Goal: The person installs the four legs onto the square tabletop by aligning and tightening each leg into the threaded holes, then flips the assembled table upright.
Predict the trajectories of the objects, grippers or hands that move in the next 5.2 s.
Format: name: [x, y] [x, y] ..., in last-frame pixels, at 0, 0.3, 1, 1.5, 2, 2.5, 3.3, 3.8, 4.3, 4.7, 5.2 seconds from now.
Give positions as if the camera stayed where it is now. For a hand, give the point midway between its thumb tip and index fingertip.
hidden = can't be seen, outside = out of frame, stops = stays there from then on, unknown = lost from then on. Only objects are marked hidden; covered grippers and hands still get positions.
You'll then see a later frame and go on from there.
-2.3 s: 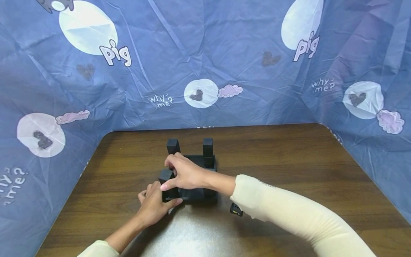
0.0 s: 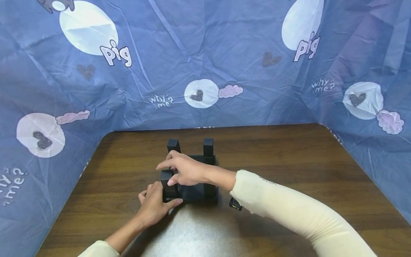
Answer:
right hand: [163, 173] [163, 175] [163, 176] [163, 175] [173, 166] [194, 158] [217, 167] [217, 178] stops

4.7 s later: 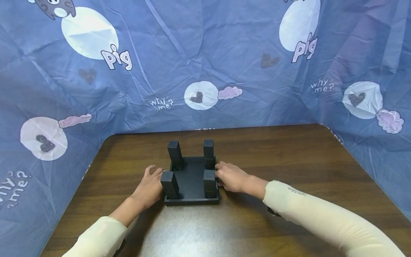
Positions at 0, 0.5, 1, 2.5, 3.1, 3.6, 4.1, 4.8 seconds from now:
black square tabletop with attached legs: [192, 181] [193, 181] [194, 177] [208, 179] [207, 172] [205, 164] [206, 161] [209, 161]
black rectangular table leg: [170, 185] [170, 186] [170, 184] [183, 159] [180, 145] [182, 131] hidden hidden
left hand: [167, 179] [167, 176] [167, 175] [173, 180] [177, 176] [175, 167] [174, 161] [177, 165]
right hand: [217, 179] [216, 179] [219, 175] [243, 166] [232, 169] [236, 160] [232, 155] [235, 155]

